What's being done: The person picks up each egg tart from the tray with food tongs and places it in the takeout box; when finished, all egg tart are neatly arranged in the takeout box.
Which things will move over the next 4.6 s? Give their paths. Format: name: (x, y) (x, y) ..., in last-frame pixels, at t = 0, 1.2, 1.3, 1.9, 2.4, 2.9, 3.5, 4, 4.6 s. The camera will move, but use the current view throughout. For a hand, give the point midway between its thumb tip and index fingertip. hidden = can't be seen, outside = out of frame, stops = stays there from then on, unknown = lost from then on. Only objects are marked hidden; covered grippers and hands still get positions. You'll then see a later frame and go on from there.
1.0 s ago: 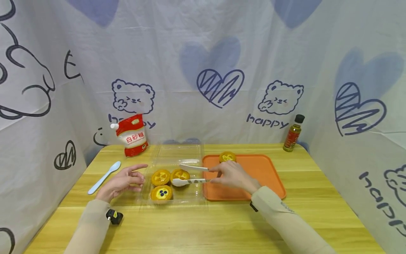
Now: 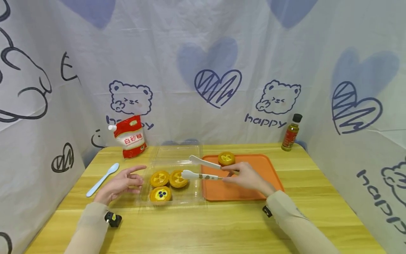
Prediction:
white-tipped food tongs: (216, 172) (243, 164) (245, 163) (249, 165) (246, 165) (246, 166) (246, 166) (242, 166) (237, 166)
yellow egg tart: (226, 159) (226, 159) (226, 159) (226, 159) (226, 159) (226, 158) (225, 158) (220, 158) (212, 157)
right hand: (219, 172) (243, 165) (245, 165) (249, 165) (245, 166) (245, 168) (246, 168) (243, 169) (238, 167)

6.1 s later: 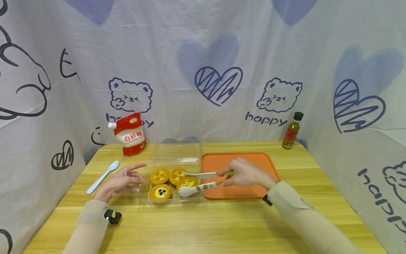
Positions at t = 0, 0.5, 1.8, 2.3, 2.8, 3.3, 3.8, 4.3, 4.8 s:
white-tipped food tongs: (214, 179) (213, 179) (218, 175) (220, 173) (226, 172) (236, 169) (247, 167) (261, 164) (276, 163)
right hand: (217, 179) (214, 178) (220, 174) (222, 174) (228, 172) (236, 170) (247, 170) (260, 168) (272, 166)

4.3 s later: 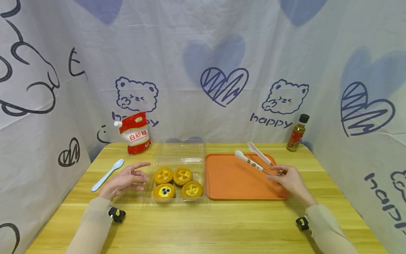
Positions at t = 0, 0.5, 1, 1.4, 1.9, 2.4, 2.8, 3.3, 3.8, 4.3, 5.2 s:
white-tipped food tongs: (266, 166) (280, 165) (293, 165) (297, 167) (294, 171) (293, 171) (294, 172) (296, 174) stops
right hand: (264, 169) (276, 168) (287, 168) (291, 170) (289, 173) (289, 174) (289, 176) (292, 180) (293, 181) (290, 175) (244, 171)

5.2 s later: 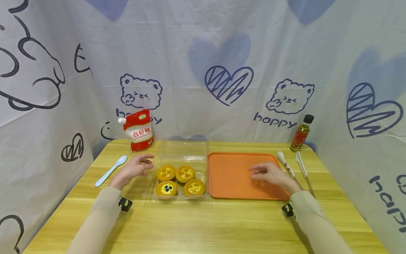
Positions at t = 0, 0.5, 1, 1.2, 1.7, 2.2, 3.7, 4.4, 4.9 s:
clear plastic takeout box: (181, 174) (181, 174) (181, 174) (181, 174) (181, 174) (181, 170) (179, 165) (179, 170) (177, 172)
left hand: (155, 159) (157, 155) (159, 152) (158, 151) (159, 151) (158, 147) (155, 149) (150, 151) (152, 159)
right hand: (247, 170) (228, 167) (211, 161) (208, 158) (206, 154) (206, 150) (207, 144) (206, 152) (206, 162)

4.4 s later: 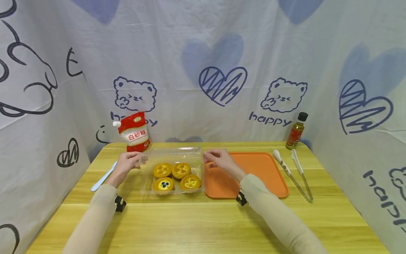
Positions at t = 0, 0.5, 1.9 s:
left hand: (146, 153) (148, 162) (147, 173)
right hand: (202, 153) (202, 162) (201, 174)

